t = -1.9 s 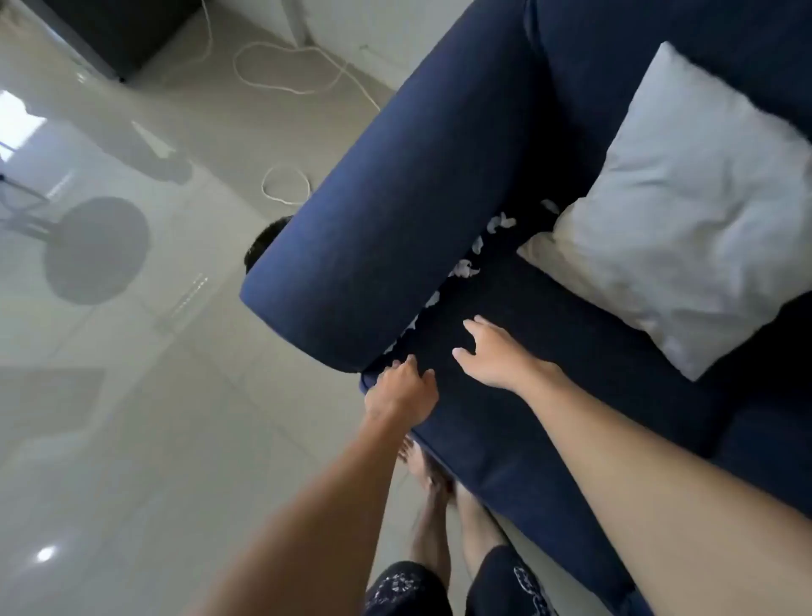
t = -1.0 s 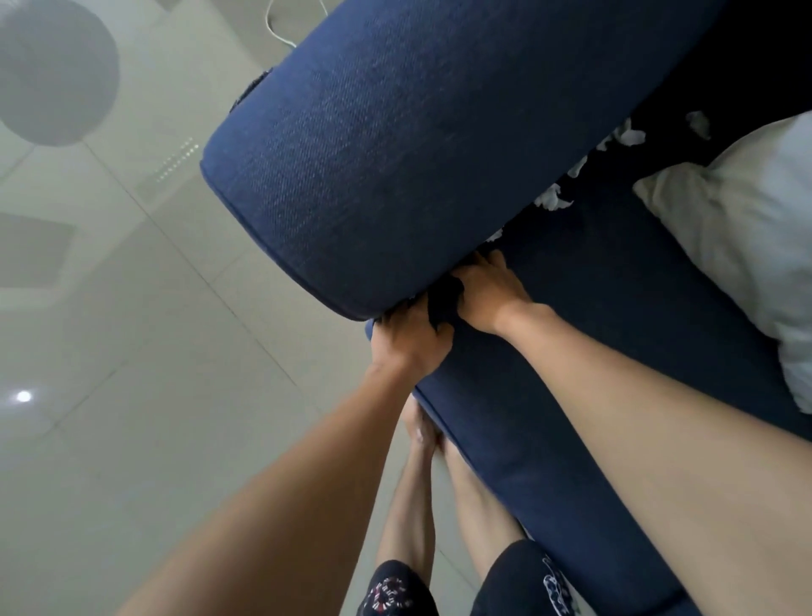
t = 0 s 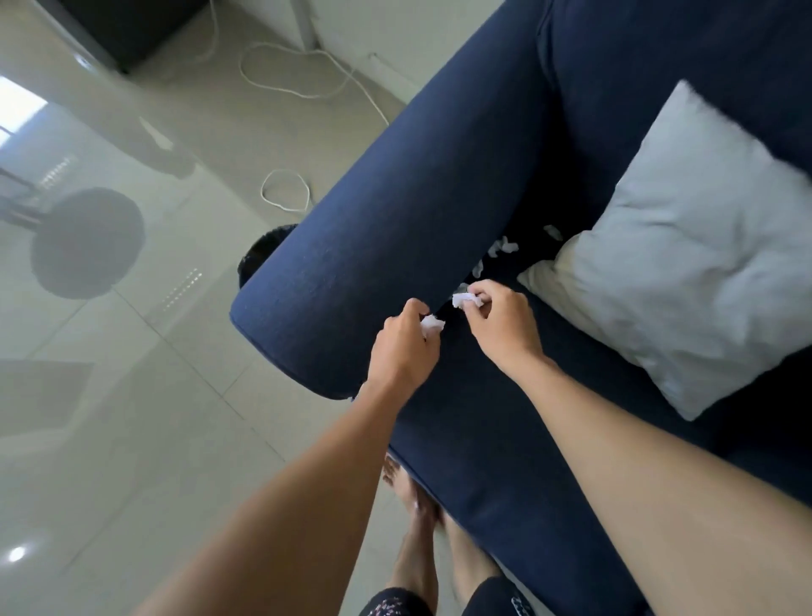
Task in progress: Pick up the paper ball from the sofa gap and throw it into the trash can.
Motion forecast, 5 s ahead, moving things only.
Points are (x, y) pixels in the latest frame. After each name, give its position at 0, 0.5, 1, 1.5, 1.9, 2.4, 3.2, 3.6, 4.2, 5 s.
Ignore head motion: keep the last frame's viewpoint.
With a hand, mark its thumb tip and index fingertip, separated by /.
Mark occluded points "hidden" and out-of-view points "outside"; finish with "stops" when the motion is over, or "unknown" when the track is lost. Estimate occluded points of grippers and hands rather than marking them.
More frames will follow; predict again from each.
crumpled white paper ball: (431, 326) (327, 178) (212, 220) (225, 234) hidden hidden hidden hidden hidden hidden
crumpled white paper ball: (467, 300) (378, 155) (248, 207) (238, 229) hidden hidden hidden hidden hidden hidden
crumpled white paper ball: (429, 323) (429, 323) (429, 323) (429, 323) (429, 323) (429, 323) (429, 323) (432, 317) (464, 261) (244, 171)
crumpled white paper ball: (464, 292) (464, 292) (464, 292) (464, 292) (464, 292) (464, 292) (464, 292) (460, 296) (520, 241) (323, 140)
left hand: (434, 320)/(426, 316) (328, 173)/(329, 175) (213, 218)/(218, 220) (210, 227)/(208, 229) (271, 190)/(269, 197) (473, 247)/(452, 235) (457, 326)/(442, 305) (453, 324)/(435, 321) (470, 258)/(468, 261) (239, 163)/(244, 201)
right hand: (467, 298)/(466, 295) (380, 154)/(386, 172) (259, 200)/(254, 204) (262, 203)/(259, 194) (297, 167)/(309, 151) (512, 243)/(518, 224) (467, 307)/(453, 289) (472, 304)/(464, 297) (532, 241)/(530, 239) (326, 135)/(320, 144)

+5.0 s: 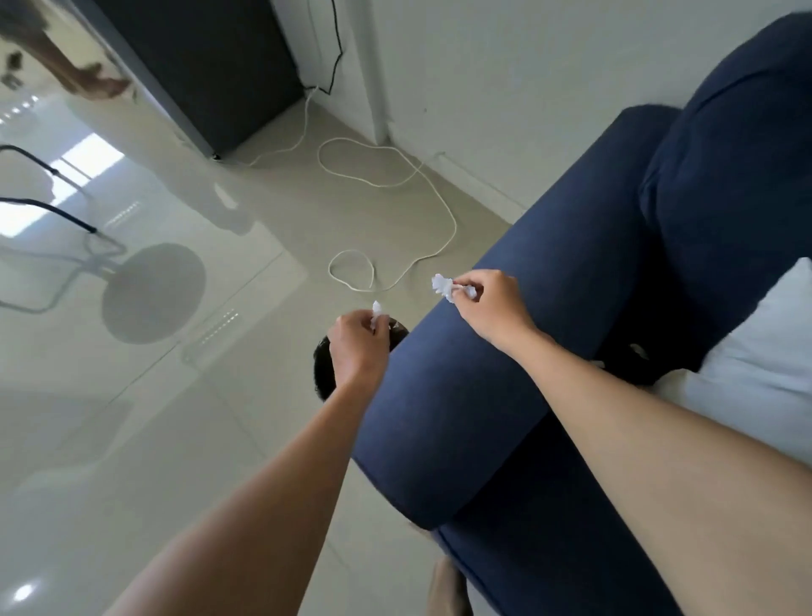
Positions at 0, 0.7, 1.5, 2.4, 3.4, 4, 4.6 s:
crumpled white paper ball: (377, 312) (309, 340) hidden hidden hidden hidden hidden
crumpled white paper ball: (449, 287) (333, 333) hidden hidden hidden hidden hidden
crumpled white paper ball: (564, 385) (564, 385) (564, 385) (564, 385) (596, 391) (635, 341) (405, 295)
crumpled white paper ball: (593, 364) (593, 364) (593, 364) (593, 364) (628, 364) (706, 309) (440, 287)
left hand: (376, 308)/(377, 342) (308, 338)/(297, 330) (572, 315)/(543, 293) (597, 422)/(577, 392) (604, 404)/(592, 379) (636, 337)/(634, 339) (405, 298)/(407, 290)
right hand: (459, 289)/(449, 293) (354, 323)/(347, 304) (613, 323)/(613, 296) (616, 394)/(604, 375) (629, 379)/(614, 364) (720, 321)/(716, 319) (451, 288)/(447, 281)

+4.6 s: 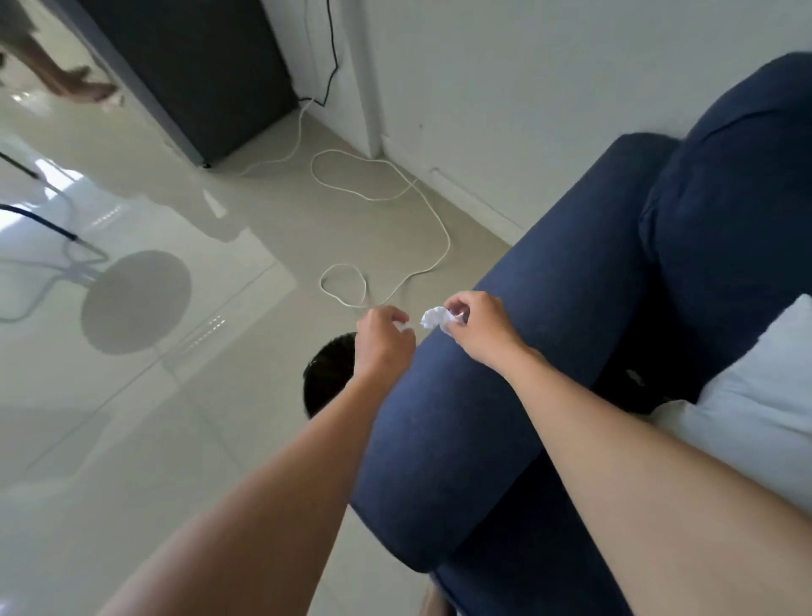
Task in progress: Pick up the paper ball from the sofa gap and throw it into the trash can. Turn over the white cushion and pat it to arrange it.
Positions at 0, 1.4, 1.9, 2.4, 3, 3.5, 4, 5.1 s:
white cushion: (755, 406) (755, 406) (755, 406) (767, 467) (756, 519) outside outside outside
left hand: (402, 328)/(404, 319) (488, 318)/(475, 291) outside/(798, 358) outside outside outside outside (691, 576)/(663, 487)
right hand: (450, 319)/(446, 311) (529, 310)/(531, 297) outside outside outside outside outside (712, 577)/(734, 551)

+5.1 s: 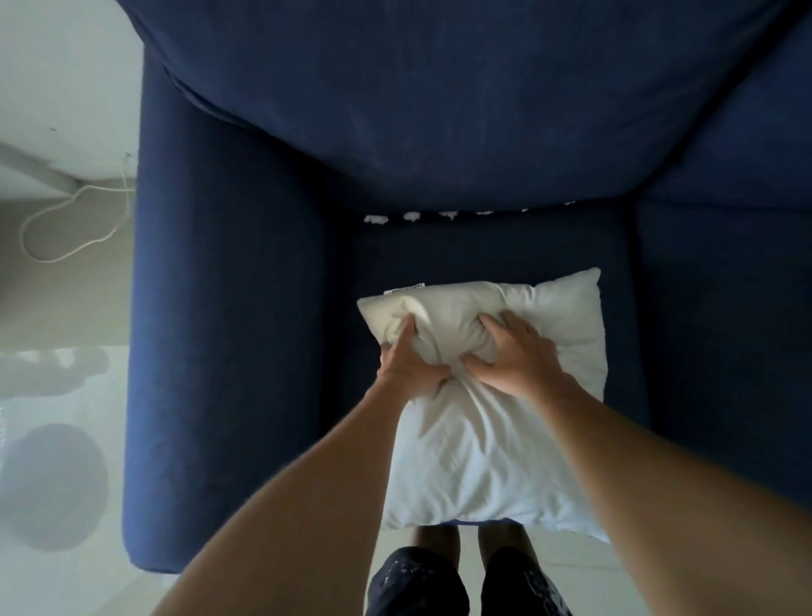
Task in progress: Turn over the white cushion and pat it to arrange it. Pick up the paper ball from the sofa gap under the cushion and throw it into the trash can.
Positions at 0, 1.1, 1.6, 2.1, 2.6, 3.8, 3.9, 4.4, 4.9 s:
crumpled white paper ball: (376, 220) (376, 220) (368, 220) (368, 233) (278, 230) (4, 485) (2, 490) hidden hidden
crumpled white paper ball: (411, 216) (411, 216) (415, 216) (421, 216) (326, 166) (14, 450) (27, 458) hidden hidden
left hand: (449, 368)/(409, 311) (393, 244)/(392, 217) (386, 239)/(385, 231) (373, 229)/(366, 227) (284, 225)/(282, 231) outside outside (26, 392)/(30, 382) (315, 246)/(302, 232)
right hand: (462, 356)/(483, 312) (409, 251)/(404, 218) (418, 252)/(408, 218) (408, 209)/(416, 209) (315, 164)/(319, 163) (16, 449)/(20, 440) (24, 451)/(35, 432) (31, 356)/(70, 318) (356, 224)/(384, 205)

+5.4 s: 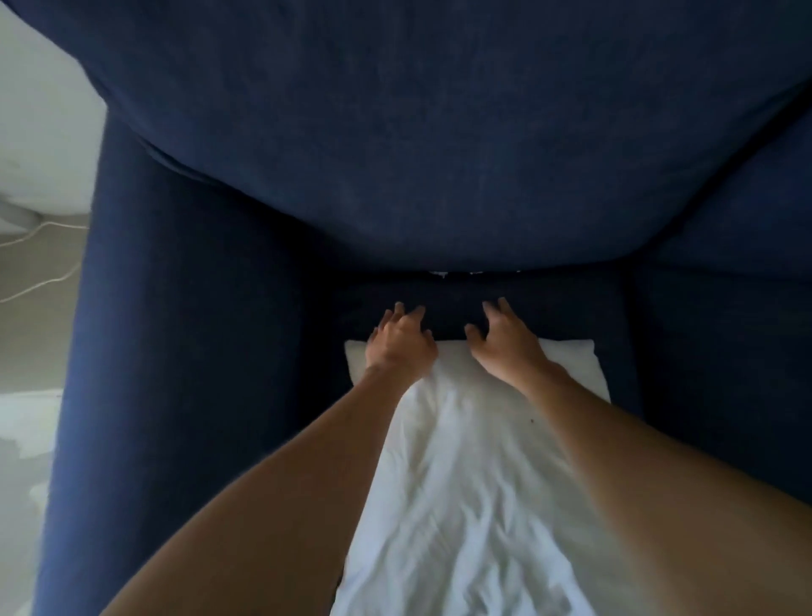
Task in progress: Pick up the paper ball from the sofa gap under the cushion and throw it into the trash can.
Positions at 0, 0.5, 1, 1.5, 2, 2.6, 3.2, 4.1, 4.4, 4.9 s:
crumpled white paper ball: (440, 274) (437, 277) (434, 280) (430, 284) (351, 302) (47, 393) outside hidden hidden hidden
crumpled white paper ball: (477, 272) (478, 273) (480, 275) (481, 277) (420, 273) (102, 349) outside hidden hidden hidden
left hand: (428, 329)/(420, 300) (451, 305)/(448, 267) (452, 307)/(443, 277) (436, 306)/(437, 281) (357, 298)/(344, 286) (36, 395)/(54, 408) outside (133, 412)/(126, 370) (403, 373)/(374, 324) (556, 348)/(524, 307)
right hand: (468, 325)/(486, 301) (471, 309)/(467, 269) (464, 309)/(468, 277) (479, 308)/(475, 279) (422, 273)/(418, 260) (74, 359)/(113, 367) outside (185, 369)/(198, 317) (484, 368)/(488, 327) (616, 357)/(619, 311)

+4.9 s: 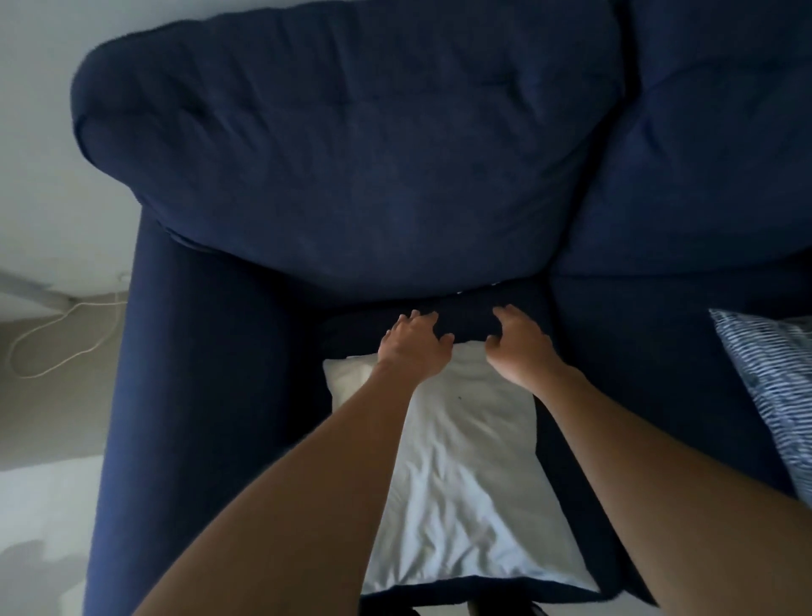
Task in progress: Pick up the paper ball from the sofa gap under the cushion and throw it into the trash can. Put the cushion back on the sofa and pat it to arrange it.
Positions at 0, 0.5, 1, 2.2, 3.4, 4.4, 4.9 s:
crumpled white paper ball: (459, 292) (459, 292) hidden (379, 272) outside hidden hidden
crumpled white paper ball: (496, 283) (496, 283) hidden (415, 249) outside hidden hidden
left hand: (450, 333)/(434, 310) (478, 318)/(466, 295) (474, 312)/(468, 287) (377, 272)/(377, 283) outside (127, 400)/(110, 383) (349, 383)/(331, 365)
right hand: (491, 334)/(497, 305) (499, 321)/(502, 296) (498, 309)/(484, 283) (410, 248)/(413, 248) outside (157, 376)/(159, 340) (398, 371)/(411, 343)

